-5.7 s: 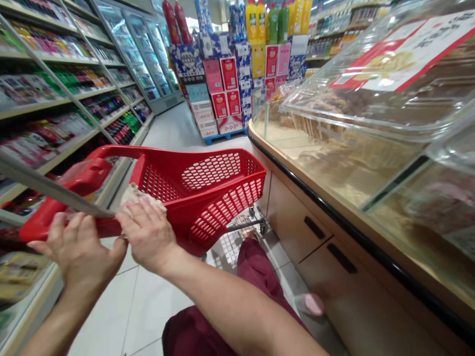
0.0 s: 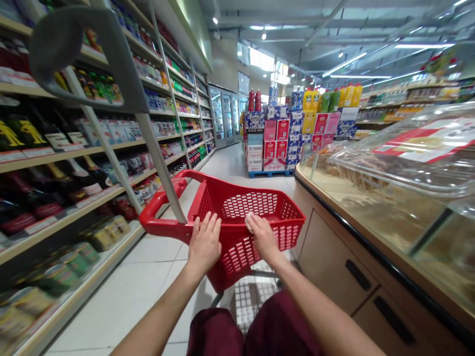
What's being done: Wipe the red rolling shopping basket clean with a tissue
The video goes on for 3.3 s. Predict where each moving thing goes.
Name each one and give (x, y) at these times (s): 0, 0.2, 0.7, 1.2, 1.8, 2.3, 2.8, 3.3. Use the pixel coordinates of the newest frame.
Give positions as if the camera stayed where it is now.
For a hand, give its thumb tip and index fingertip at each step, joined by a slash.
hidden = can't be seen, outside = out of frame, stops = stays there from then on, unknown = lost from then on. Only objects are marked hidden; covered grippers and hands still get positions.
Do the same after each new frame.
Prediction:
red rolling shopping basket: (234, 225) (235, 226) (229, 229) (227, 233) (231, 228) (232, 238) (228, 241) (225, 245)
crumpled white tissue: (250, 221) (246, 220) (276, 221) (292, 241) (280, 241) (254, 259) (228, 274) (164, 235)
left hand: (215, 238)/(220, 219) (223, 243)/(227, 224) (220, 249)/(223, 226) (216, 250)/(219, 226) (222, 252)/(224, 228) (208, 256)/(210, 230) (200, 268)/(207, 237) (139, 262)/(143, 230)
right hand: (255, 229)/(244, 218) (256, 229)/(248, 218) (289, 233)/(279, 221) (293, 255)/(284, 243) (285, 255)/(276, 245) (258, 262)/(247, 252) (230, 272)/(218, 267) (176, 268)/(162, 260)

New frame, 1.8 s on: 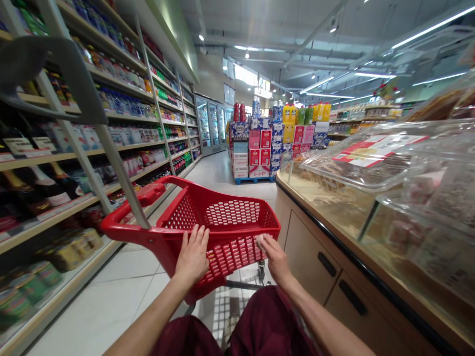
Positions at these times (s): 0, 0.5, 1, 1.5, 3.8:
red rolling shopping basket: (215, 231) (208, 247) (194, 253) (148, 276) (216, 244)
crumpled white tissue: (260, 241) (236, 259) (212, 276) (148, 240) (276, 225)
left hand: (206, 255)/(209, 232) (192, 259)/(195, 234) (184, 271)/(191, 241) (120, 268)/(127, 235) (214, 262)/(218, 240)
right hand: (266, 254)/(257, 245) (241, 261)/(230, 253) (214, 274)/(202, 270) (159, 271)/(146, 264) (272, 238)/(263, 229)

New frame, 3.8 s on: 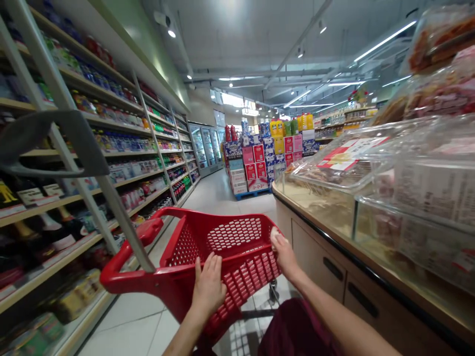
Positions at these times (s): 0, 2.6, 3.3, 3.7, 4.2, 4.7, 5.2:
crumpled white tissue: (275, 234) hidden hidden (247, 253) (237, 245) (270, 239) (268, 237)

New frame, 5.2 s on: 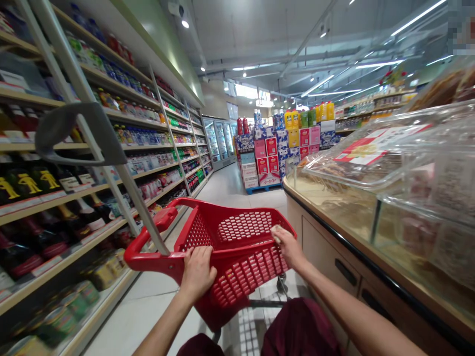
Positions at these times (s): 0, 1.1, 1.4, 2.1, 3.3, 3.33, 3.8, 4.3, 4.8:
crumpled white tissue: (276, 233) (293, 235) (287, 238) (273, 242) (272, 240) (271, 243) (287, 246) (288, 240) (301, 247)
left hand: (210, 265)/(215, 250) (214, 268)/(219, 253) stops
right hand: (280, 240)/(270, 233) (288, 242)/(280, 236) (281, 244)/(273, 237) (279, 249)/(270, 243) (275, 241)/(272, 241) (274, 243)/(271, 243) (293, 246)/(284, 242) (291, 243)/(285, 237) (308, 251)/(298, 247)

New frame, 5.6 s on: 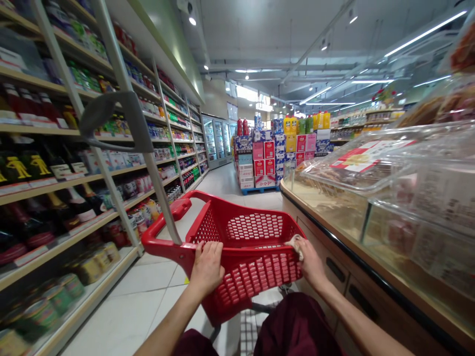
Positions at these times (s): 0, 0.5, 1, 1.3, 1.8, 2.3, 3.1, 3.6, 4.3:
crumpled white tissue: (296, 244) (298, 237) (295, 239) (287, 241) (280, 242) (280, 240) (163, 234) (167, 223) (205, 264)
left hand: (218, 264)/(224, 246) (219, 264)/(225, 247) (222, 265)/(228, 248) (222, 265)/(228, 248) (223, 266)/(229, 247) (230, 269)/(235, 248) (159, 270)/(172, 240) (162, 270)/(173, 239) (211, 279)/(217, 257)
right hand: (302, 256)/(292, 242) (302, 246)/(296, 244) (301, 244)/(296, 231) (296, 252)/(287, 239) (295, 254)/(279, 242) (284, 253)/(271, 240) (171, 238)/(162, 234) (176, 228)/(163, 224) (204, 270)/(204, 243)

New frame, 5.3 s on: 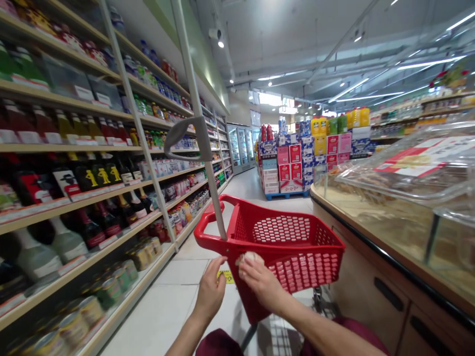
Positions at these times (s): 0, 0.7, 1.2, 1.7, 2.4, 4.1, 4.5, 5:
crumpled white tissue: (247, 259) (277, 266) (297, 242) (328, 243) (309, 284) (280, 274) (289, 232) (317, 245)
left hand: (221, 272)/(228, 257) (243, 260)/(251, 239) (256, 265)/(262, 243) (257, 264)/(261, 244) (289, 274)/(288, 249) (281, 276)/(285, 271) (267, 263)/(267, 256) (251, 259)/(254, 241)
right hand: (247, 278)/(238, 272) (274, 274)/(265, 271) (305, 267)/(295, 260) (329, 264)/(318, 252) (322, 283)/(304, 278) (283, 274)/(278, 263) (292, 240)/(286, 234) (319, 256)/(310, 251)

